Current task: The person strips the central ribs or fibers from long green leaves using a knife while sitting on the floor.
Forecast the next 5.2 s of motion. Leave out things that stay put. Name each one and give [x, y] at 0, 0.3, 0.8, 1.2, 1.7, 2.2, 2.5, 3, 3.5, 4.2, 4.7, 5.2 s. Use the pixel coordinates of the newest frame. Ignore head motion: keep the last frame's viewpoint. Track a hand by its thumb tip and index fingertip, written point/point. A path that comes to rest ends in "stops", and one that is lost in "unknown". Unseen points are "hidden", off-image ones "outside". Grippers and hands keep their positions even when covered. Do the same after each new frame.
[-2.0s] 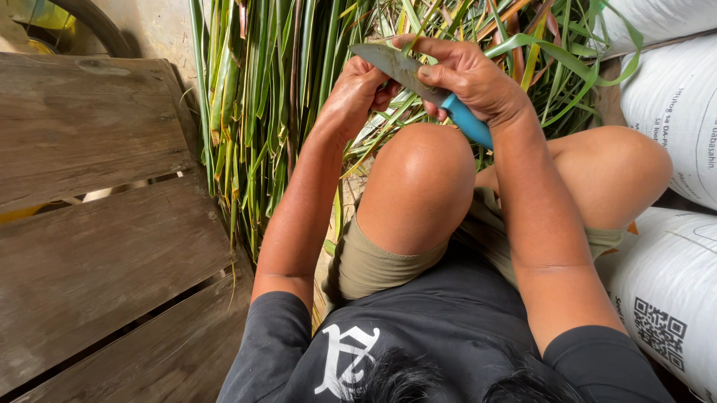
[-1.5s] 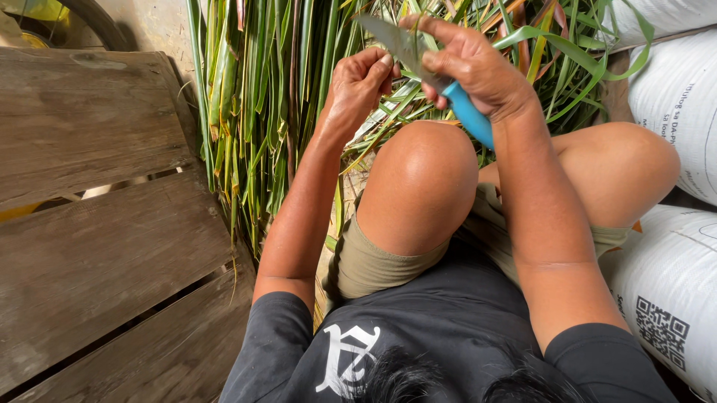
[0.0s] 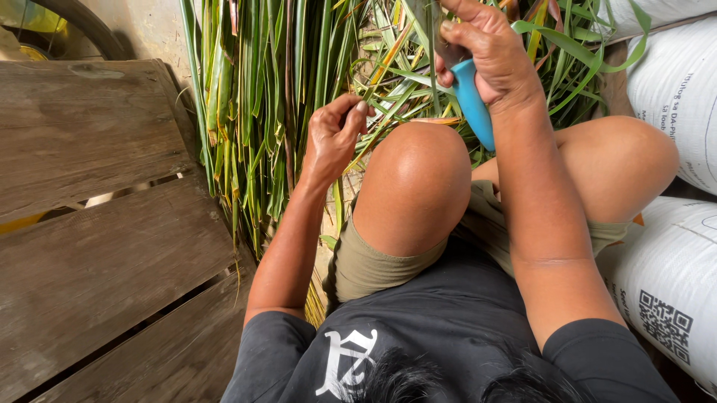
knife with blue handle: [453, 56] [464, 47] [505, 27] [464, 53] [410, 88] [413, 85] [414, 82] [454, 47] [416, 82] [482, 33] [533, 12] [419, 81]
long green leaf with thin rib: [412, 69] [409, 79] [391, 93] [370, 85] [377, 62] [344, 102] [290, 44] [363, 57] [381, 49] [403, 77] [366, 73] [381, 47]
left hand: [361, 104]/[372, 114] [339, 135]/[348, 140] [294, 186]/[303, 187] [287, 145]/[297, 143] [350, 87]/[360, 86] [243, 156]/[248, 152] [295, 49]/[288, 43] [359, 72]/[360, 49] [378, 50]/[391, 58] [359, 127]/[371, 133] [336, 111]/[344, 111] [371, 54]/[383, 53]
right hand: [439, 28]/[427, 2] [451, 17]/[452, 12] outside/[497, 1] unknown

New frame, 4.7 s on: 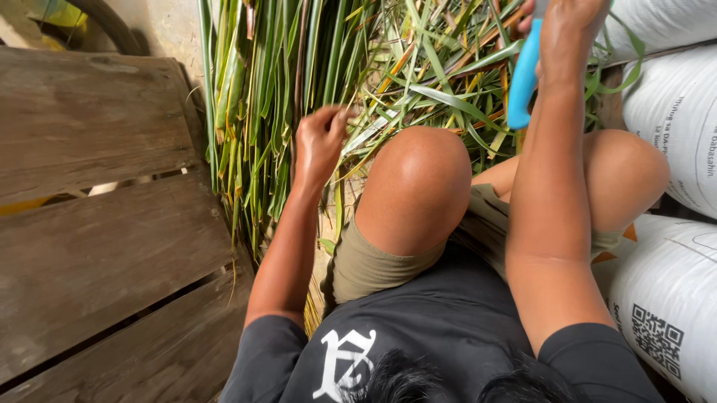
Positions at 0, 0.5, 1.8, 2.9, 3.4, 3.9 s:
knife with blue handle: [536, 31] [426, 89] [560, 41] [487, 30] hidden hidden
long green leaf with thin rib: [375, 81] [392, 55] [339, 132] [316, 179] [287, 295] hidden
left hand: [344, 115]/[352, 115] [383, 61]/[393, 61] [289, 178]/[301, 182] [305, 193]/[315, 192] [292, 333]/[287, 331] [333, 195]/[328, 191]
right hand: outside [412, 72]/[393, 37] outside outside unknown

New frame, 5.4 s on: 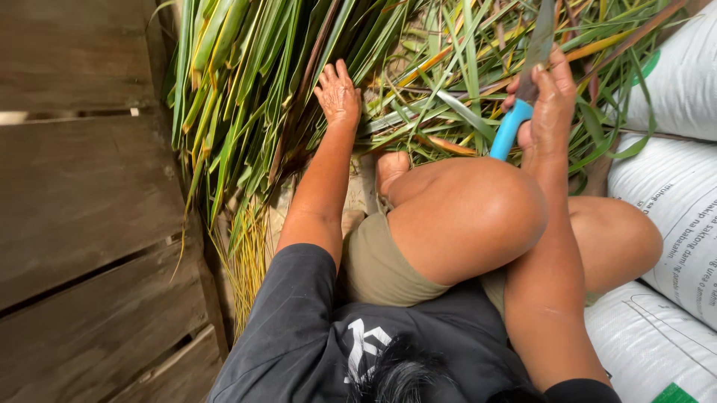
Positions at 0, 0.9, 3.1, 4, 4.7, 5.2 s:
knife with blue handle: [529, 92] [542, 82] [527, 82] [527, 89] [521, 88] [536, 81]
bunch of long green leaves: [342, 50] [350, 9] hidden [244, 71] [275, 64] [275, 64]
left hand: [356, 90]/[338, 58] [325, 67]/[329, 42] unknown
right hand: [534, 66]/[541, 38] [552, 62]/[565, 30] [537, 57]/[542, 25] [535, 66]/[542, 36] [533, 65]/[539, 35] [555, 51]/[554, 24]

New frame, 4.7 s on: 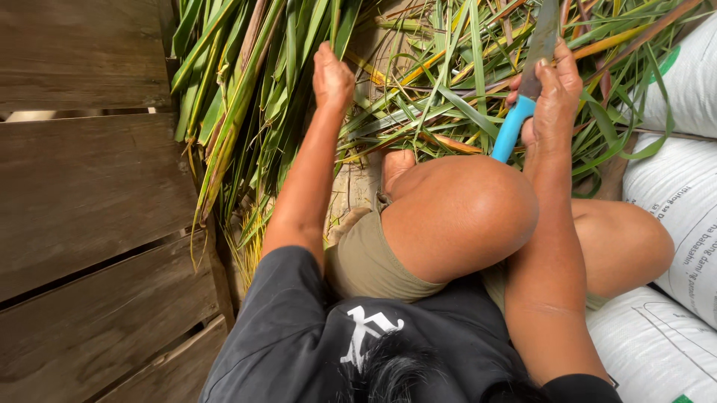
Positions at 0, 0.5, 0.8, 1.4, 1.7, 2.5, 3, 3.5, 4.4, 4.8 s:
knife with blue handle: [529, 87] [542, 80] [525, 84] [536, 75] [533, 73] [541, 93] [566, 110] [500, 143] [503, 123] [505, 118]
long green palm leaf: [241, 101] [222, 133] [419, 51] [490, 65] [488, 64] [429, 7] [488, 76] [476, 92] [459, 100] [445, 108]
left hand: [333, 72]/[332, 51] [256, 260]/[263, 252] [391, 135]/[403, 131] [489, 73]/[492, 41] [472, 38]/[481, 35] [419, 36]/[430, 25] [434, 107]/[442, 115] [480, 105]/[482, 120] [430, 134]/[416, 153] [399, 146]/[386, 163]
right hand: [541, 64]/[549, 33] [561, 49]/[560, 21] [547, 48]/[530, 31] [517, 53]/[518, 56] [529, 47]/[531, 52] [559, 69]/[581, 27] [587, 71]/[570, 72] [495, 124]/[479, 86] [500, 100]/[488, 76] [501, 93]/[493, 81]

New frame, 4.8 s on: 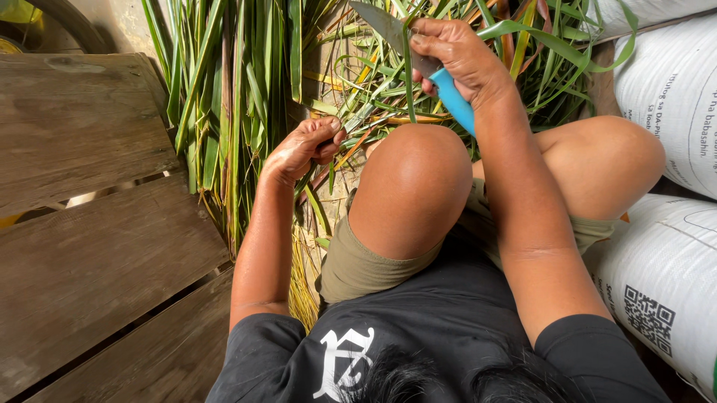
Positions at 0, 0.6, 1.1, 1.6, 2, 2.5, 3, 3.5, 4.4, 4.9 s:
knife with blue handle: [426, 65] [434, 60] [464, 37] [494, 28] [527, 29] [531, 24] [477, 49] [404, 82] [411, 72] [447, 43]
long green palm leaf: [383, 81] [381, 91] [382, 84] [382, 91] [380, 93] [371, 103] [308, 134] [361, 34] [374, 40] [382, 43]
left hand: [340, 125]/[333, 144] [331, 138]/[325, 157] [315, 163]/[310, 183] [287, 195]/[281, 210] [262, 215]/[254, 229] [234, 227]/[230, 243] [240, 180]/[250, 180] [350, 57]/[362, 68] [351, 77]/[356, 63] [323, 110]/[328, 97]
right hand: [409, 44]/[400, 36] [417, 35]/[412, 35] [452, 8]/[451, 19] outside/[482, 10] outside/[510, 5] outside outside [389, 59]/[369, 9] [399, 49]/[380, 15] [442, 14]/outside

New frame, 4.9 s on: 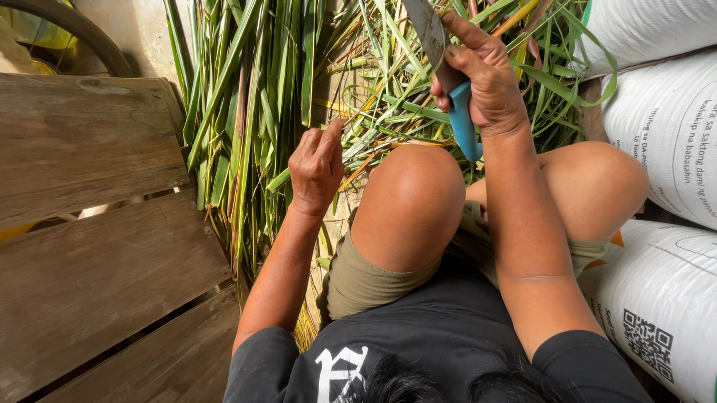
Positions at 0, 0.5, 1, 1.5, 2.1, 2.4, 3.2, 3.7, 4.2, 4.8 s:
knife with blue handle: [450, 76] [420, 104] [442, 84] [427, 96] [447, 76] [459, 71] [447, 81] [442, 82] [459, 71] [499, 55]
long green palm leaf: [392, 74] [376, 80] [388, 77] [380, 75] [382, 85] [380, 86] [374, 97] [370, 93] [365, 98] [357, 108]
left hand: [336, 131]/[341, 120] [336, 116]/[340, 98] [328, 117]/[336, 101] [345, 106]/[350, 89] [316, 138]/[322, 124] [308, 152]/[315, 140] [283, 170]/[288, 158] [273, 163]/[274, 152] [259, 176]/[263, 166] [233, 192]/[234, 182]
right hand: [446, 51]/[436, 15] [411, 85]/[390, 52] [434, 59]/[420, 29] [416, 78]/[399, 47] [439, 56]/[428, 20] [456, 46]/[445, 9] [443, 58]/[424, 24] [437, 58]/[418, 30] [458, 46]/[439, 24] [502, 26]/outside

